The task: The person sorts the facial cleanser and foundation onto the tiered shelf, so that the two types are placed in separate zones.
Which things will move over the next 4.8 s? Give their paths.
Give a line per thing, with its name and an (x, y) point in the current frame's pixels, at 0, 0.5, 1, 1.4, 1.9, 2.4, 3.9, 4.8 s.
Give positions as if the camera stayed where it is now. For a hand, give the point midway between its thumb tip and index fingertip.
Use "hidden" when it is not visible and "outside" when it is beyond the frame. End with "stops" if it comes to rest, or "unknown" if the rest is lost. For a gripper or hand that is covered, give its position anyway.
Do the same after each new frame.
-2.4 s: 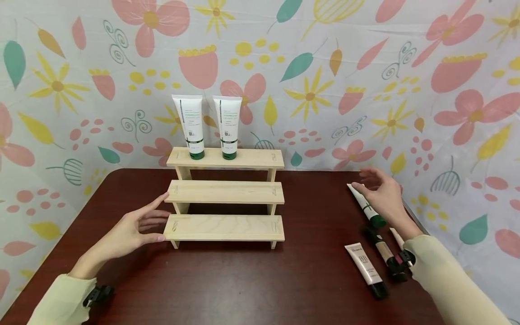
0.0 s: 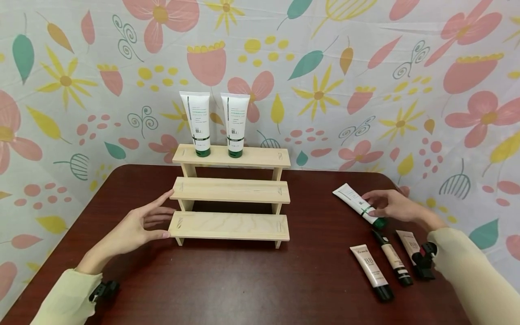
white facial cleanser tube with green cap: (360, 206) (357, 205) (354, 206) (353, 207) (351, 208) (347, 205) (324, 171) (306, 139)
right hand: (374, 205) (371, 205) (369, 208) (366, 208) (363, 211) (360, 207) (337, 177) (315, 146)

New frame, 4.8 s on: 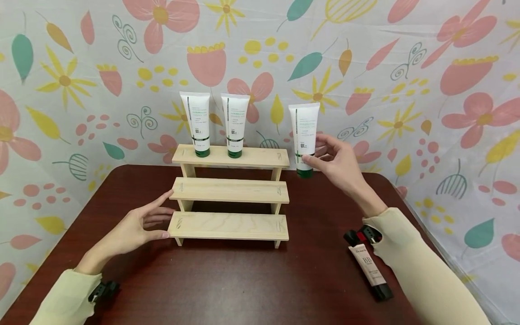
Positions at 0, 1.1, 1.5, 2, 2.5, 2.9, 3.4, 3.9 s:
white facial cleanser tube with green cap: (305, 139) (275, 123) (270, 124) stops
right hand: (314, 147) (282, 132) (277, 132) (277, 134) (277, 135) (277, 134) (285, 142) (313, 174)

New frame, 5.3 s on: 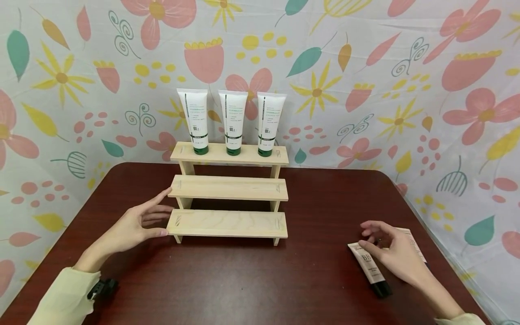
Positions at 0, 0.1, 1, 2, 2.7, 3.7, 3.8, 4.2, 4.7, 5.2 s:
beige BB cream tube with black cap: (369, 269) (369, 269) (369, 268) (360, 263) (358, 263) (355, 260) (353, 259) (343, 250) (329, 240) (313, 232)
right hand: (368, 234) (371, 238) (381, 263) (369, 257) (367, 257) (364, 257) (362, 256) (352, 247) (338, 239) (321, 231)

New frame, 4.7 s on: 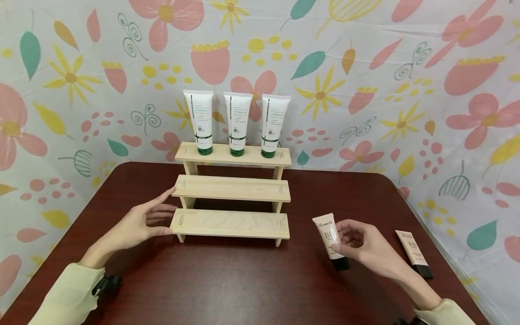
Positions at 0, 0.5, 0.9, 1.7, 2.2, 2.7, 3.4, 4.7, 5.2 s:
beige BB cream tube with black cap: (331, 241) (315, 232) (299, 223) (260, 197) (229, 177) (209, 172) (202, 170) stops
right hand: (340, 241) (323, 232) (307, 223) (269, 200) (238, 178) (218, 172) (210, 169) (212, 172) (212, 174)

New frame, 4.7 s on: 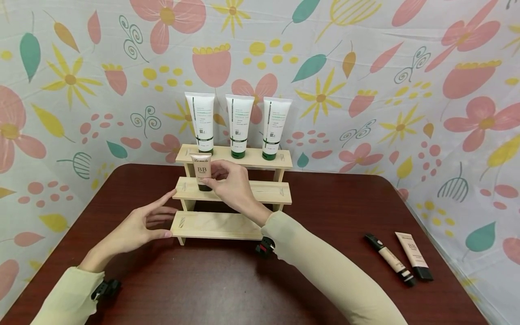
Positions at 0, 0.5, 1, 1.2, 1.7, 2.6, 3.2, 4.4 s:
right hand: (213, 174) (213, 176) (215, 176) (217, 176) (247, 180) (340, 200) (385, 215) (402, 252)

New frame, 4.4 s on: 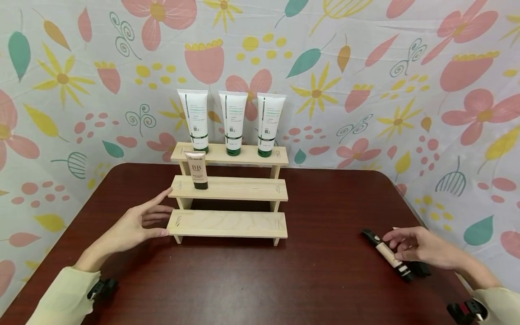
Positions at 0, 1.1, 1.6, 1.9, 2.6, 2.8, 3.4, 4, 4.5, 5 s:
slim black and beige foundation tube: (388, 254) (376, 251) (372, 249) (371, 249) (349, 227) (341, 222) (321, 207) (295, 188) (264, 174) (241, 166)
right hand: (399, 247) (386, 248) (382, 249) (380, 248) (359, 228) (351, 223) (329, 209) (303, 193) (272, 181) (250, 171)

